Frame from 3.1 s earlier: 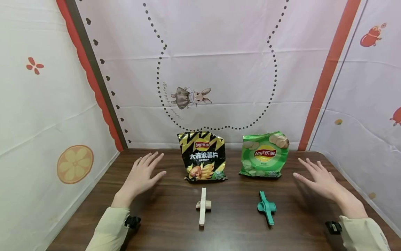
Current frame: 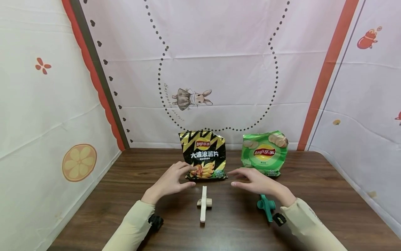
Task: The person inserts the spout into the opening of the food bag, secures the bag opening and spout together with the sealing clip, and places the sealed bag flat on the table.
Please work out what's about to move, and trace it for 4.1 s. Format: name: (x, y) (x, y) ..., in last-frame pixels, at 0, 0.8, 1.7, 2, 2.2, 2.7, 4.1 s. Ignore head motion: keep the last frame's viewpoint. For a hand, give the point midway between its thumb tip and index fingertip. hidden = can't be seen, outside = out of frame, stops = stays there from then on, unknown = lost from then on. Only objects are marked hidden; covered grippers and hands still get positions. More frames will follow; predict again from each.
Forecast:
right hand: (228, 179) (212, 187) (206, 199) (206, 200) (206, 201) (206, 204) (204, 194)

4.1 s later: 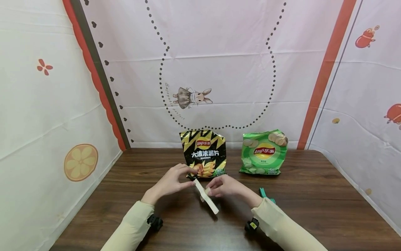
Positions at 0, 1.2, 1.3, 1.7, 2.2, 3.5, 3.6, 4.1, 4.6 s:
cream sealing clip: (206, 197) (203, 185) (203, 185) (202, 183) (202, 182) (200, 175) stops
beige plastic spout: (206, 194) (206, 181) (205, 180) (204, 179) (205, 177) (204, 169) stops
left hand: (193, 179) (190, 176) (189, 176) (188, 176) (187, 175) (186, 171) (186, 172) (183, 171) (181, 172)
right hand: (205, 193) (202, 181) (201, 180) (201, 178) (202, 176) (201, 170) stops

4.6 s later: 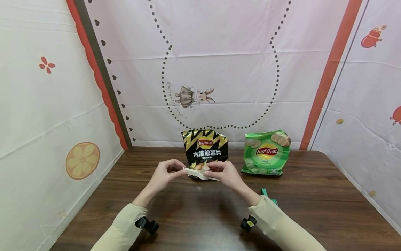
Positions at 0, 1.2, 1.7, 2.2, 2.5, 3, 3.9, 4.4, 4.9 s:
cream sealing clip: (201, 175) (201, 174) (201, 174) (201, 175) (201, 175) (202, 176) (200, 179) (202, 183) (201, 187)
left hand: (183, 171) (183, 169) (183, 169) (182, 171) (183, 172) (183, 174) (180, 177) (182, 179) (183, 183)

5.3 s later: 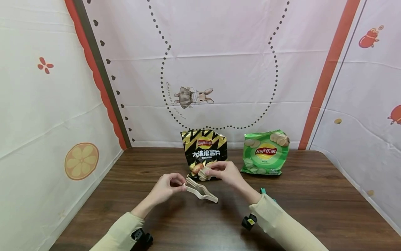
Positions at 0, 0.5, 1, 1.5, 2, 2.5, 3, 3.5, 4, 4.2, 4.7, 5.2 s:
beige plastic spout: (205, 174) (208, 173) (210, 172) (210, 171) (210, 171) (211, 170) (212, 167) (214, 165) (217, 164) (217, 164) (218, 162) (219, 160)
left hand: (183, 187) (184, 191) (183, 194) (182, 196) (180, 198) (179, 196) (179, 187) (176, 163) (174, 148) (175, 142) (180, 136) (180, 139)
right hand: (204, 170) (207, 170) (210, 169) (210, 168) (210, 168) (210, 167) (211, 165) (213, 163) (216, 162) (216, 162) (217, 160) (219, 158)

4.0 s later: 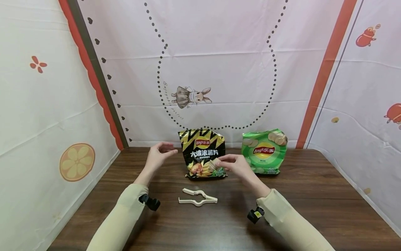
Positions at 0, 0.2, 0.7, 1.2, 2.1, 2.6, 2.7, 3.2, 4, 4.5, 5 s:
beige plastic spout: (215, 165) (215, 164) (216, 162) (217, 160) (222, 154) (227, 149) (227, 148) (226, 143) (221, 143) stops
left hand: (172, 148) (173, 142) (178, 136) (178, 139) (177, 144) (176, 146) stops
right hand: (214, 162) (214, 162) (216, 160) (217, 158) (223, 152) (229, 146) (229, 144) (227, 140) (222, 140) (218, 140) (218, 141)

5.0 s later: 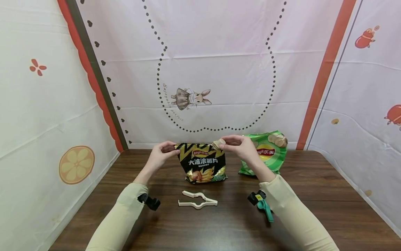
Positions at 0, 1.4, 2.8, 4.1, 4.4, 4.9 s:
left hand: (176, 149) (176, 149) (174, 148) (174, 146) (177, 143) (187, 136)

